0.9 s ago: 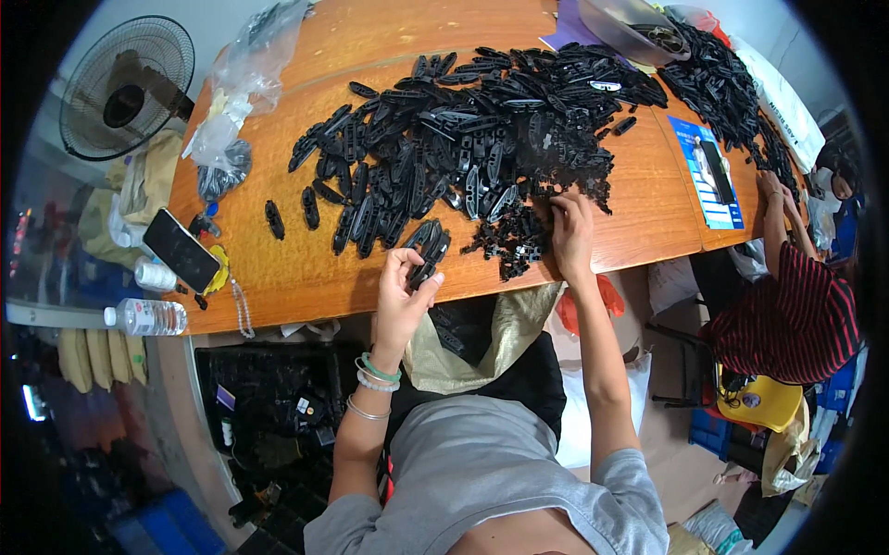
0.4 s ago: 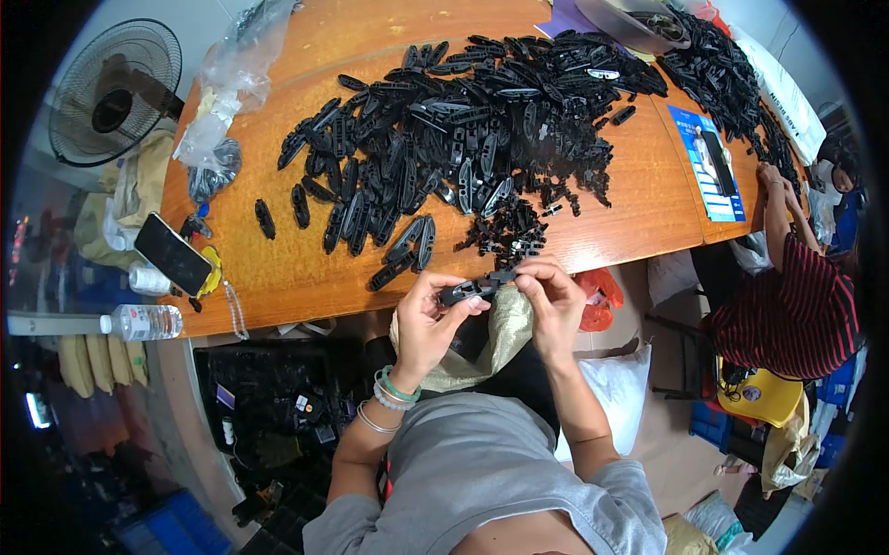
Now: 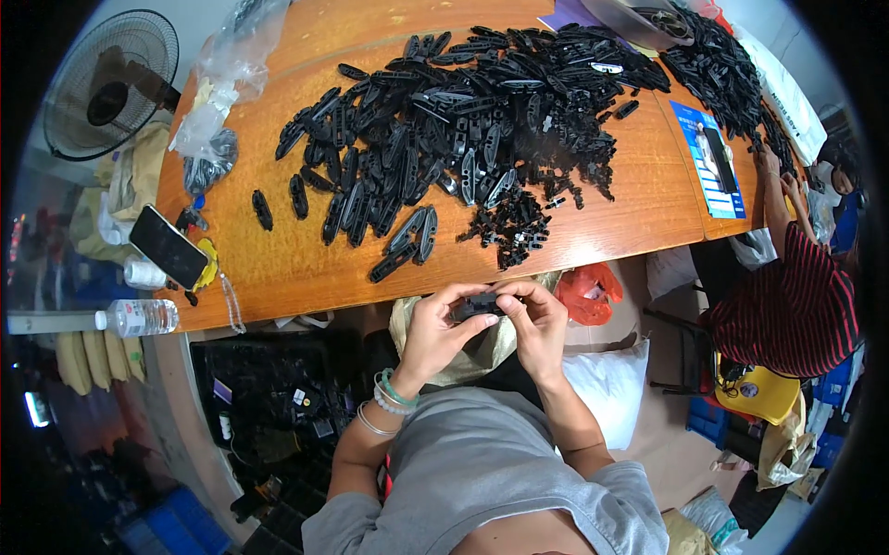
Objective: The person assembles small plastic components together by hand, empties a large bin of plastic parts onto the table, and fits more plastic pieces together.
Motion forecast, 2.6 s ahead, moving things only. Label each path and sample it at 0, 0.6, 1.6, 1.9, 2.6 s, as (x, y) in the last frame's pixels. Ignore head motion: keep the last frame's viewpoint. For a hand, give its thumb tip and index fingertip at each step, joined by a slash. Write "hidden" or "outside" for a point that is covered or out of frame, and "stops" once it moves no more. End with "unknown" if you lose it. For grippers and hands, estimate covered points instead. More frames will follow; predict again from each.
black oval plastic shell: (392, 262) (392, 262) (430, 263) (461, 309) (475, 321)
small black plastic insert: hidden hidden (505, 248) (478, 304) hidden
left hand: (489, 316)/(482, 279) (471, 322)/(474, 307) (441, 297)/(423, 271) (472, 320)/(470, 298) (467, 315)/(473, 305)
right hand: (499, 296)/(499, 292) (484, 323)/(485, 303) (513, 254)/(515, 245) (485, 310)/(487, 297) (493, 326)/(494, 313)

